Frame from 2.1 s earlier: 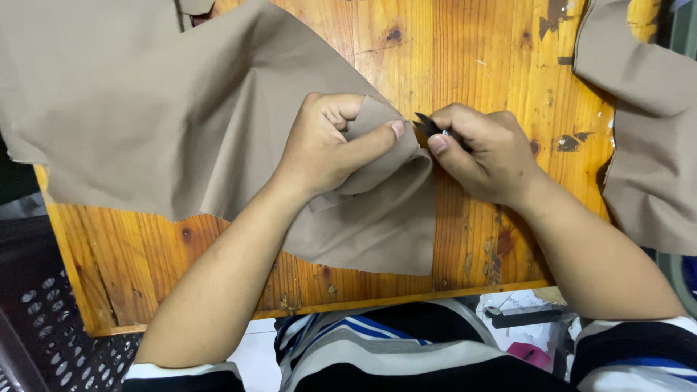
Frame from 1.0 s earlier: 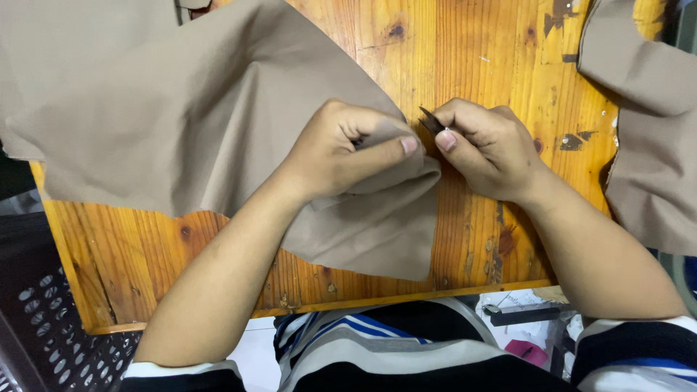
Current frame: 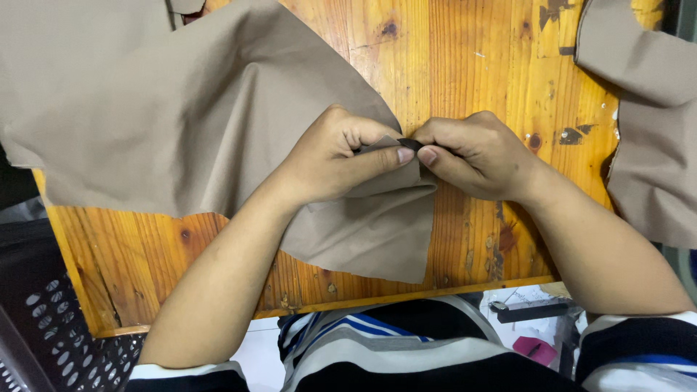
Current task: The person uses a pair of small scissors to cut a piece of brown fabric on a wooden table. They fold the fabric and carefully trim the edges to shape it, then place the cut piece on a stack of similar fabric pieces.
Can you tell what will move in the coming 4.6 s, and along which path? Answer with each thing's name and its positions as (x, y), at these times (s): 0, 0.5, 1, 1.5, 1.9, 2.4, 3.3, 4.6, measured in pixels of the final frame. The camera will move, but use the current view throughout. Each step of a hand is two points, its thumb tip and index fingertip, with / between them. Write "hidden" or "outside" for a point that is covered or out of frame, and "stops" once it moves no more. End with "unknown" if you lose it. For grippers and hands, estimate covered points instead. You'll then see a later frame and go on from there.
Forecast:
small black thread scissors: (415, 145) (419, 140) (412, 145) (412, 144) (448, 134) (504, 89) (506, 70) (507, 73)
brown fabric piece: (251, 135) (251, 135) (259, 133) (259, 133) (258, 135) (246, 149) (280, 149) (301, 153)
left hand: (407, 157)/(411, 164) (402, 153)/(393, 179) (405, 152)/(382, 183) (403, 151)/(402, 179) (389, 168)/(405, 118) (363, 117)/(356, 56) (280, 36)/(281, 15) (296, 42)/(293, 30)
right hand: (419, 147)/(414, 159) (424, 140)/(419, 154) (420, 144)/(414, 161) (418, 143)/(414, 160) (408, 162)/(414, 137) (466, 101)/(476, 101) (472, 88)/(488, 99) (477, 92)/(502, 113)

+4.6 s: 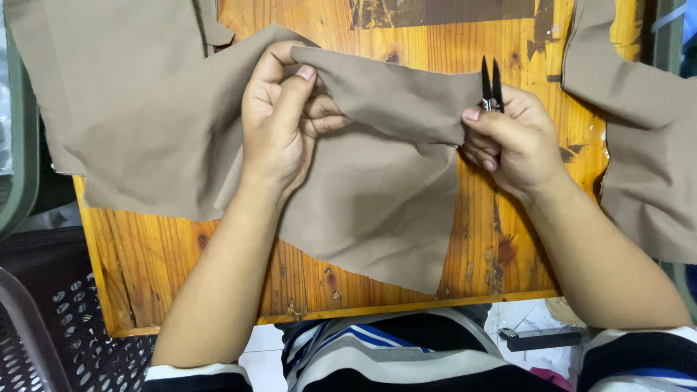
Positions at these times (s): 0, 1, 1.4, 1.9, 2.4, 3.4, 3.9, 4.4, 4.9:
small black thread scissors: (492, 96) (508, 109) (499, 101) (443, 142) (433, 145) (432, 143) (429, 144) (452, 161) (448, 142)
brown fabric piece: (310, 163) (281, 148) (277, 145) stops
left hand: (310, 69)/(307, 59) (430, 176)/(405, 171) (408, 137)/(409, 160) (409, 136)/(412, 162) (408, 137)/(418, 158) (409, 135)/(415, 152) (411, 135)/(416, 159) (402, 139)/(411, 152) (407, 142)/(392, 163)
right hand: (467, 111)/(490, 130) (472, 112)/(471, 111) (485, 111)/(496, 93) (444, 150)/(431, 119) (433, 151)/(424, 127) (433, 148)/(428, 130) (430, 145)/(431, 132) (420, 147)/(427, 142) (437, 154)/(444, 121)

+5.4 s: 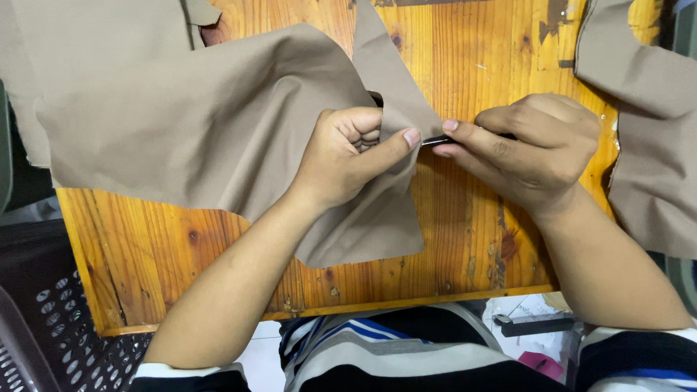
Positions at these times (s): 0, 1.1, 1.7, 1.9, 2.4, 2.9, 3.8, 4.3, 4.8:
small black thread scissors: (440, 139) (460, 156) (476, 152) (521, 127) (532, 120) (530, 141) (609, 38) (557, 66) (641, 18)
brown fabric piece: (272, 135) (272, 136) (270, 132) (266, 125) (262, 127) (276, 134) (235, 124) (214, 124) (214, 124)
left hand: (413, 135)/(396, 159) (398, 128)/(364, 154) (401, 181)/(420, 161) (403, 146)/(412, 105) (416, 173)/(406, 162) (433, 168)/(429, 163) (358, 132)/(344, 141) (318, 108)/(319, 103) (347, 118)/(337, 72)
right hand: (435, 141)/(449, 126) (423, 181)/(442, 131) (431, 148)/(433, 147) (477, 100)/(475, 116) (489, 100)/(482, 109) (486, 126)/(472, 125) (562, 28)/(573, 30) (507, 74)/(530, 67) (588, 38)/(601, 30)

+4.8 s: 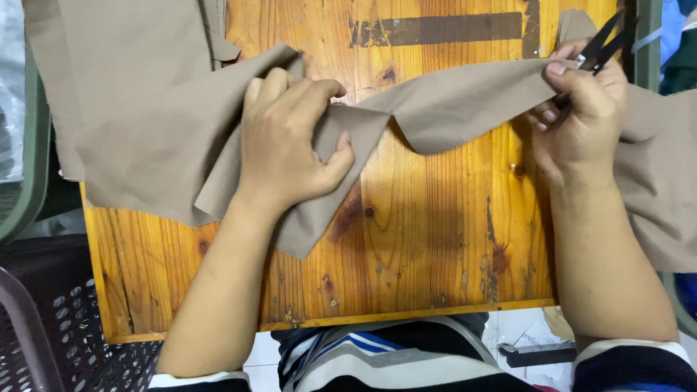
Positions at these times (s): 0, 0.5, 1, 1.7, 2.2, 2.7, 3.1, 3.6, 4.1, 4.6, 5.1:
small black thread scissors: (590, 57) (589, 67) (510, 134) (451, 170) (464, 175) (439, 160) (425, 169) (417, 167) (414, 168) stops
brown fabric piece: (231, 142) (257, 150) (275, 166) (270, 160) (275, 164) stops
left hand: (345, 136)/(337, 99) (381, 145)/(364, 132) (397, 174)/(381, 150) (392, 173)/(386, 161) (394, 184)/(395, 158) (397, 171)/(387, 140) (399, 170)/(388, 143) (400, 171)/(390, 146) stops
right hand: (550, 72)/(559, 66) (557, 66)/(547, 66) (519, 149)/(481, 114) (426, 180)/(418, 158) (416, 198)/(460, 188) (434, 163)/(418, 163) (418, 177)/(408, 154) (419, 173)/(409, 156) stops

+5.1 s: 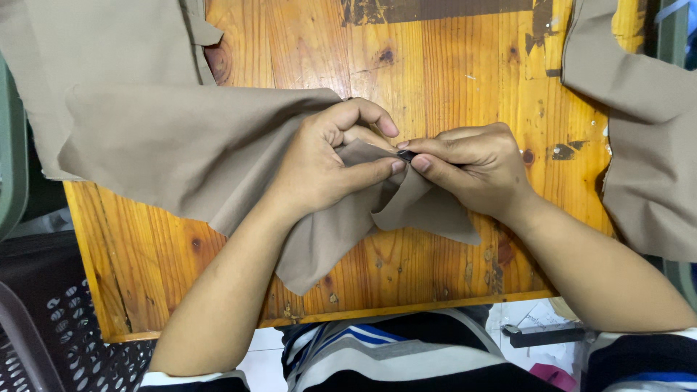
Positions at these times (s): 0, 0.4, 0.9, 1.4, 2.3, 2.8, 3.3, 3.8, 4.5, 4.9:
small black thread scissors: (411, 157) (412, 156) (407, 159) (403, 158) (399, 156) (397, 156) (458, 146) (492, 127) (543, 131) (580, 95)
brown fabric piece: (261, 159) (262, 159) (262, 159) (262, 159) (259, 160) (261, 159) (263, 159) (254, 157) (306, 159) (305, 101)
left hand: (402, 164)/(391, 138) (403, 167)/(392, 138) (398, 169)/(391, 137) (398, 168)/(394, 139) (402, 167)/(399, 136) (399, 167)/(400, 138) (404, 171)/(403, 124) (383, 149)/(373, 112) (307, 187)/(298, 180) (219, 37)/(218, 25)
right hand: (415, 162)/(404, 145) (417, 160)/(408, 147) (409, 167)/(403, 146) (406, 163)/(397, 146) (402, 164)/(392, 145) (401, 161)/(391, 148) (424, 152)/(411, 128) (449, 167)/(451, 106) (494, 115)/(520, 98) (540, 77)/(553, 77)

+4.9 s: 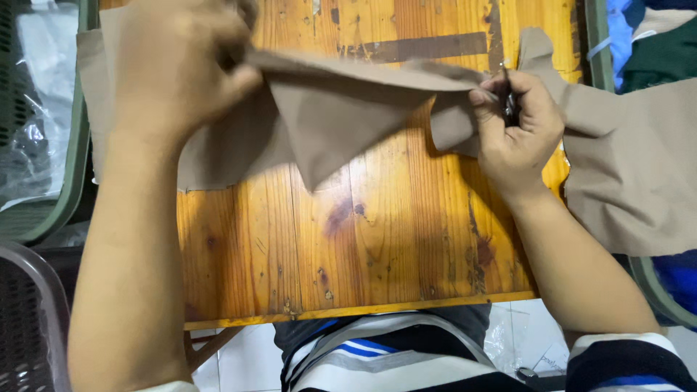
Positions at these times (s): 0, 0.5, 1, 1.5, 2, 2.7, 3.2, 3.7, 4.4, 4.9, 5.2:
small black thread scissors: (510, 102) (491, 89) (532, 55) (473, 103) (471, 131) (455, 134) (462, 123) (477, 119) (475, 139) (453, 146) (459, 136)
brown fabric piece: (305, 109) (346, 110) (348, 141) (354, 147) (357, 153) (345, 150) stops
left hand: (247, 64)/(247, 57) (308, 220)/(316, 210) (430, 101)/(440, 54) (421, 48)/(408, 42) (383, 126)/(368, 107) (395, 165)/(363, 123) (393, 164)/(363, 129) (396, 177)/(349, 126) (396, 174)/(355, 140) (402, 183)/(363, 157) (384, 162)/(356, 148)
right hand: (478, 90)/(489, 91) (462, 112)/(484, 75) (474, 68)/(524, 30) (425, 128)/(465, 118) (429, 155)/(463, 148) (399, 162)/(440, 143) (411, 143)/(447, 138) (422, 136)/(458, 134) (427, 140)/(459, 144) (402, 156)/(439, 159) (413, 142)/(446, 148)

